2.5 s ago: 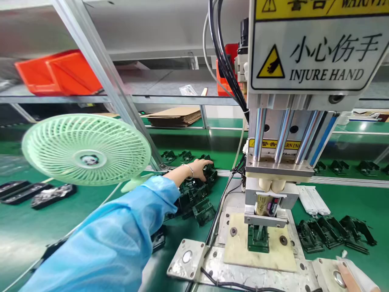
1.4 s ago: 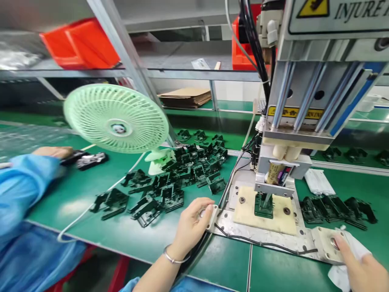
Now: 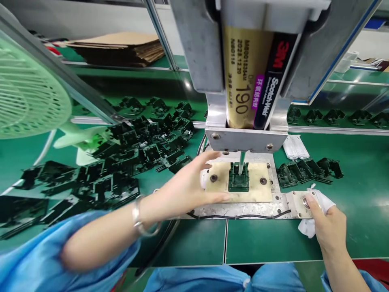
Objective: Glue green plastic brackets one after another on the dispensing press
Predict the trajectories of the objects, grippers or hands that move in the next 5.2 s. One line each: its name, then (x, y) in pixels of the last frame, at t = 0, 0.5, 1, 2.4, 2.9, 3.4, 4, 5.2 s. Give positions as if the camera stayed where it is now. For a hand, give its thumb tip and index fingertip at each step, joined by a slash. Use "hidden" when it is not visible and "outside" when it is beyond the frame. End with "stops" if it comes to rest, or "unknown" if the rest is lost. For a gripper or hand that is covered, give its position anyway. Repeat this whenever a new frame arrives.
white wiping cloth: (316, 211) (317, 211) (258, 291) hidden hidden (318, 218) (318, 215) (314, 215)
green plastic bracket: (239, 178) (233, 205) (243, 261) hidden hidden hidden hidden hidden
green plastic bracket: hidden hidden hidden hidden hidden (181, 153) (237, 194) (239, 178)
left hand: (228, 195)/(218, 155) (242, 193)/(224, 204) outside/(235, 242) unknown
right hand: (304, 197)/(308, 208) (306, 196)/(309, 200) (252, 278)/outside unknown

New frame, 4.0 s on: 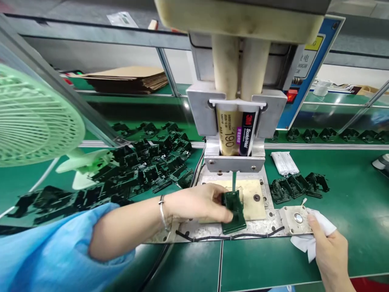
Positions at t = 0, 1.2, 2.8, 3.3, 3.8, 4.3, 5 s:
white wiping cloth: (315, 232) (310, 231) (317, 229) outside outside outside outside
green plastic bracket: (233, 212) (235, 196) stops
left hand: (231, 224)/(234, 211) (185, 203)/(184, 194) unknown
right hand: (306, 215)/(306, 217) (298, 211)/(299, 214) (317, 214)/(305, 212) outside outside outside outside/(241, 287)

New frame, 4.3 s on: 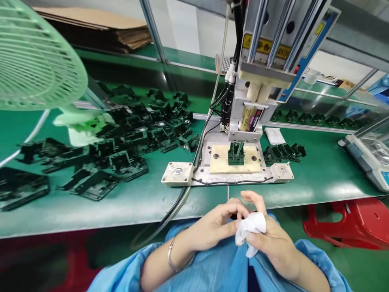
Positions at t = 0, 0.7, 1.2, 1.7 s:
white wiping cloth: (250, 230) (247, 200) (254, 192) (280, 185)
left hand: (242, 226)/(246, 226) (238, 183)/(234, 194) (250, 194)/(245, 194) (241, 193)/(248, 188)
right hand: (246, 235)/(235, 209) (248, 204)/(242, 202) (259, 193)/(258, 207) (279, 173)/(276, 188)

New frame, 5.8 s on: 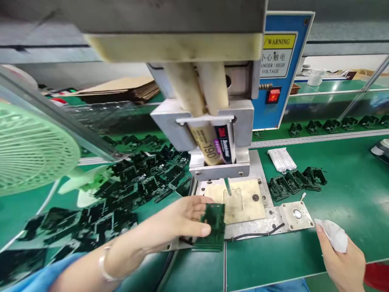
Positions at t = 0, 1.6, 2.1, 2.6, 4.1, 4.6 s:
white wiping cloth: (333, 235) hidden hidden (317, 210) (323, 217) (323, 216)
green plastic bracket: (211, 226) (234, 202) stops
left hand: (216, 201)/(214, 180) (167, 226)/(173, 219) (171, 228)/(176, 219) (175, 218)/(177, 216) (170, 226)/(170, 220) (171, 226)/(171, 219)

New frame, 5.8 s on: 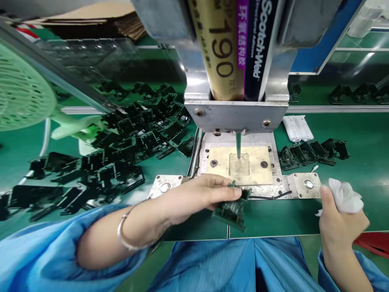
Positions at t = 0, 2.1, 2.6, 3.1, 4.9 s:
white wiping cloth: (343, 197) hidden hidden (330, 190) (300, 268)
green plastic bracket: hidden hidden hidden (221, 190) (241, 161)

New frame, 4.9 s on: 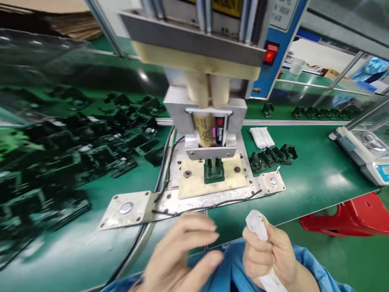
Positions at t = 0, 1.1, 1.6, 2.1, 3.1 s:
white wiping cloth: (260, 239) (284, 221) (290, 180) (292, 182) (293, 183)
left hand: (221, 262)/(222, 243) (205, 220)/(211, 219) unknown
right hand: (267, 221)/(267, 241) (286, 207)/(279, 207) (282, 175)/(281, 174) (283, 176)/(283, 176) (283, 178)/(284, 178)

